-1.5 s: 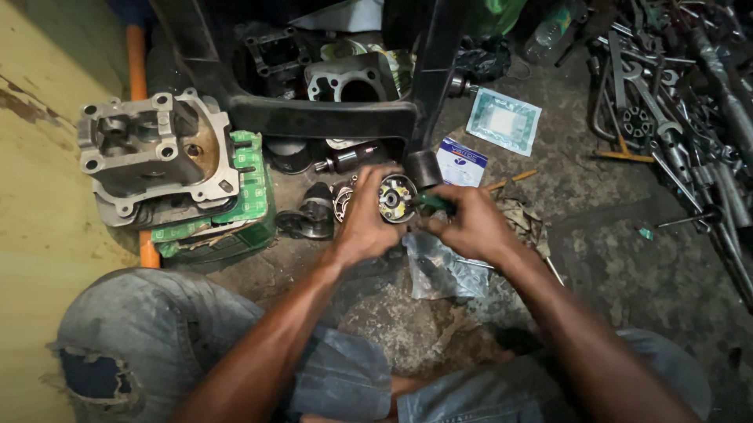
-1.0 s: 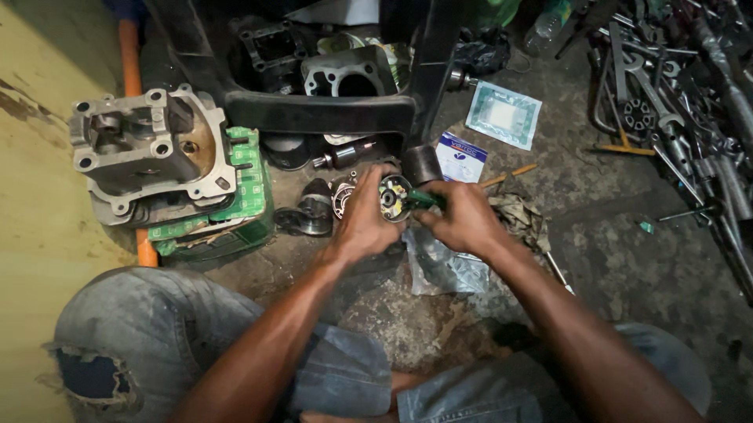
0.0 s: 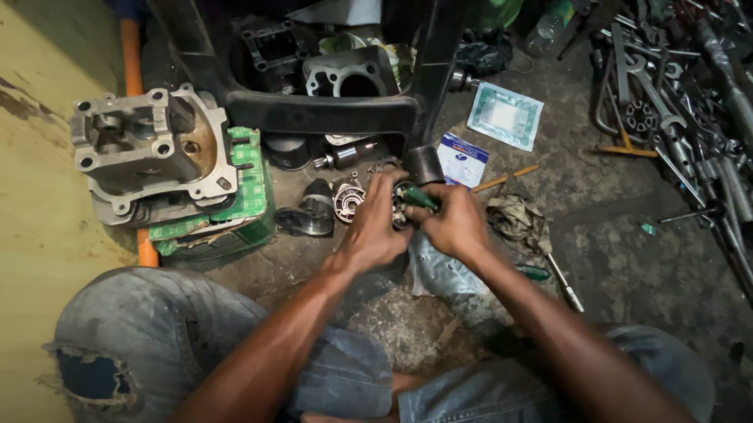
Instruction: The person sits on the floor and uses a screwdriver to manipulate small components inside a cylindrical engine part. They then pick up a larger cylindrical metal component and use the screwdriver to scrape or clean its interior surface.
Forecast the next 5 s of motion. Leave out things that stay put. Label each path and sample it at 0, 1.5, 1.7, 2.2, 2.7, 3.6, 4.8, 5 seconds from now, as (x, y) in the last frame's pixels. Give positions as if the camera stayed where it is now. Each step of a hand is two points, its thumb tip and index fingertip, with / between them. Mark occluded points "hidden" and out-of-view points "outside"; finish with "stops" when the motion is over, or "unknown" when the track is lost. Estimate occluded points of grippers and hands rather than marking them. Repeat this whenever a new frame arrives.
round starter motor end cap with brushes: (401, 206) (401, 208) (395, 202) (397, 212) (388, 221) (384, 237) (384, 232) (388, 222)
small green-handled screwdriver: (416, 197) (411, 210) (415, 212) (459, 186) (437, 257) stops
cylindrical motor armature with shaft: (349, 153) (349, 153) (349, 153) (349, 153) (349, 153) (353, 166) (437, 190) (459, 190)
left hand: (406, 227)/(401, 171) (401, 239)/(405, 184) (413, 233)/(401, 176) (405, 246)/(406, 193) (396, 252)/(394, 203) (379, 258)/(388, 217) (380, 268)/(394, 215) (384, 254)/(395, 203)
right hand: (410, 212)/(417, 196) (413, 225)/(413, 206) (408, 227)/(397, 207) (446, 196)/(443, 191) (415, 225)/(419, 213) (363, 175)/(352, 136) (419, 195)/(418, 171) (441, 215)/(449, 166)

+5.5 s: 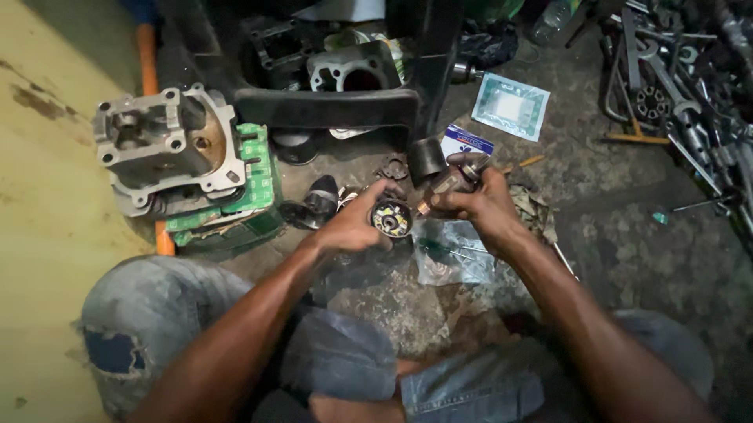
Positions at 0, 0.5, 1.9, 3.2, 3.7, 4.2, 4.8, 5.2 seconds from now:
round starter motor end cap with brushes: (392, 219) (396, 217) (411, 216) (400, 216) (406, 221) (397, 223) stops
cylindrical motor armature with shaft: (452, 186) (458, 182) (441, 190) (432, 197) (427, 202) (412, 215) (410, 214) (411, 205)
left hand: (391, 249)/(404, 194) (392, 237)/(397, 190) (404, 241)/(407, 225) (403, 239)/(398, 222) (413, 249)/(411, 179) (404, 244)/(410, 190) (402, 247)/(405, 202) (413, 245)/(415, 192)
right hand: (435, 197)/(445, 158) (444, 185)/(451, 162) (418, 198)/(434, 170) (418, 222)/(439, 187) (413, 214)/(424, 194) (423, 224)/(441, 200) (413, 224)/(411, 188) (429, 217)/(396, 204)

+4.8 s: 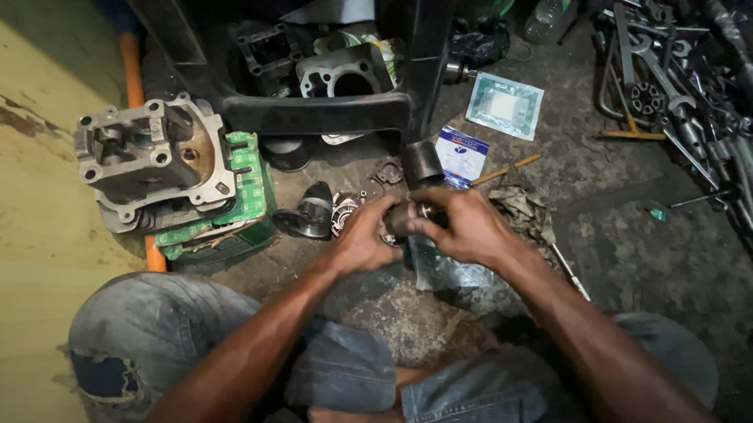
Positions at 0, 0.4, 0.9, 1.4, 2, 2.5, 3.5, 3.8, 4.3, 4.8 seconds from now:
round starter motor end cap with brushes: (392, 230) (393, 227) (386, 215) (386, 213) (392, 214) (392, 216) (395, 216) (398, 216) (390, 214) (396, 211)
small green-handled screwdriver: hidden hidden (440, 254) (440, 229) (441, 194) (438, 202) (440, 201) (443, 198) (440, 204) (447, 198)
cylindrical motor armature with shaft: (406, 219) (407, 209) (389, 193) (389, 194) (392, 189) (396, 196) (397, 188) (399, 188) (391, 189) (390, 190)
left hand: (399, 252)/(400, 206) (410, 250)/(410, 196) (407, 238)/(391, 186) (413, 231)/(387, 171) (416, 233)/(397, 174) (412, 236)/(399, 180) (420, 236)/(397, 178) (418, 240)/(401, 170) (417, 232)/(400, 173) (418, 232)/(400, 177)
right hand: (409, 229)/(406, 193) (425, 222)/(391, 209) (431, 213)/(438, 177) (420, 233)/(429, 218) (416, 201)/(422, 192) (406, 203)/(416, 196) (409, 205)/(420, 195) (410, 206)/(420, 196) (406, 206)/(418, 202) (418, 203)/(427, 196)

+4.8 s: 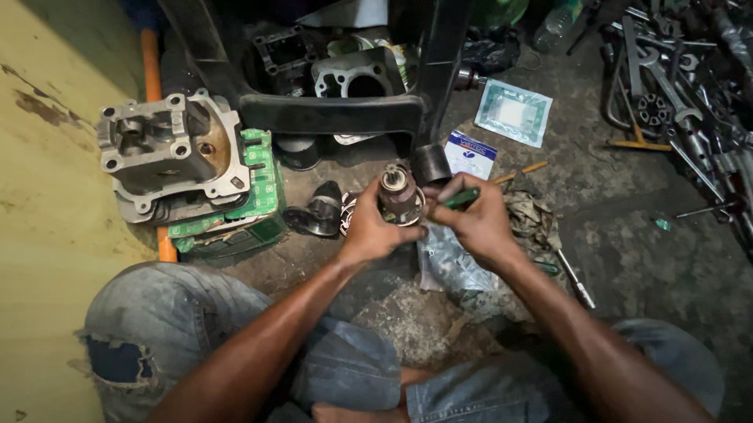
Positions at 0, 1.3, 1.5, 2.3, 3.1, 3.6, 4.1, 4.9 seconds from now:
small green-handled screwdriver: (455, 200) (448, 200) (447, 205) (454, 198) (453, 201) (441, 210) (449, 202) (449, 204)
left hand: (425, 233)/(408, 179) (418, 234)/(403, 179) (416, 229)/(404, 181) (426, 229)/(423, 196) (418, 227)/(401, 177) (421, 225)/(400, 177) (423, 227)/(409, 180) (411, 225)/(409, 178)
right hand: (426, 204)/(436, 198) (418, 212)/(427, 203) (415, 211)/(427, 204) (424, 207)/(436, 199) (419, 207)/(430, 201) (408, 215)/(421, 205) (418, 210)/(431, 206) (421, 213)/(435, 210)

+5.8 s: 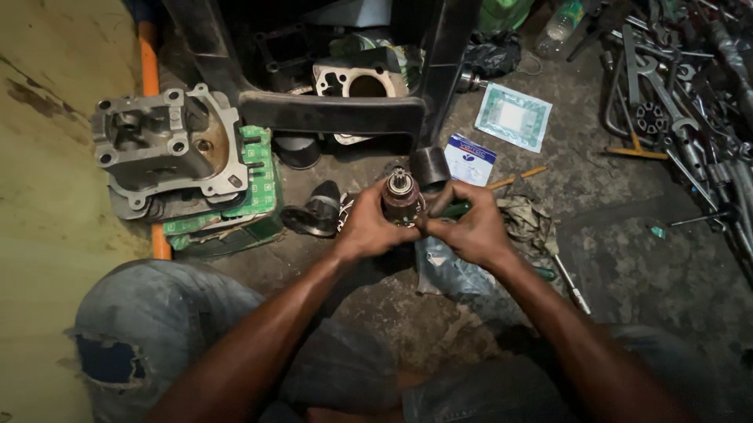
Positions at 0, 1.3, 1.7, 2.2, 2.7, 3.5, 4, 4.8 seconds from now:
small green-handled screwdriver: (452, 211) (439, 216) (437, 218) (436, 217) (445, 212) (458, 206) (452, 216) (452, 222)

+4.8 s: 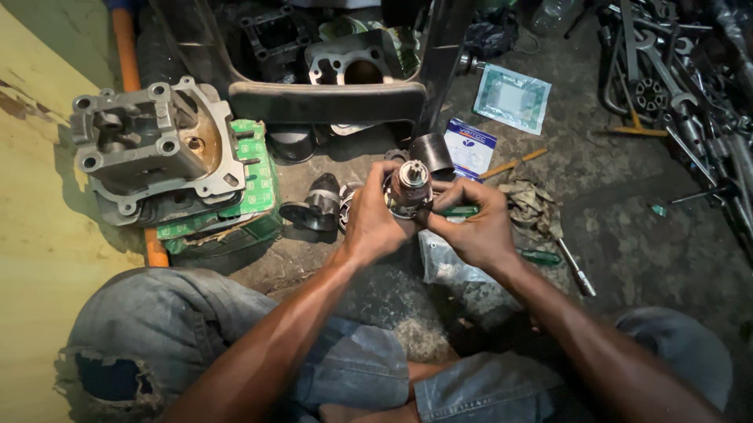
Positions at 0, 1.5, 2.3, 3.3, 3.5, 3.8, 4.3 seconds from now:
round starter motor end cap with brushes: (407, 203) (410, 206) (410, 201) (414, 219) (414, 224) stops
small green-handled screwdriver: (455, 211) (451, 217) (491, 182) (470, 200) (464, 204) (466, 202) (489, 187)
cylindrical motor armature with shaft: (412, 186) (417, 188) (388, 194) (410, 208) (412, 212) (416, 208) (417, 206)
left hand: (430, 218)/(400, 170) (428, 221)/(404, 179) (397, 232)/(418, 182) (412, 231)/(423, 196) (410, 234)/(423, 200) (420, 230)/(431, 202) (419, 252)/(434, 200)
right hand: (421, 212)/(442, 212) (424, 220)/(441, 217) (456, 190)/(473, 178) (445, 214)/(460, 207) (442, 218)/(457, 214) (444, 217)/(457, 213) (456, 202)/(469, 192)

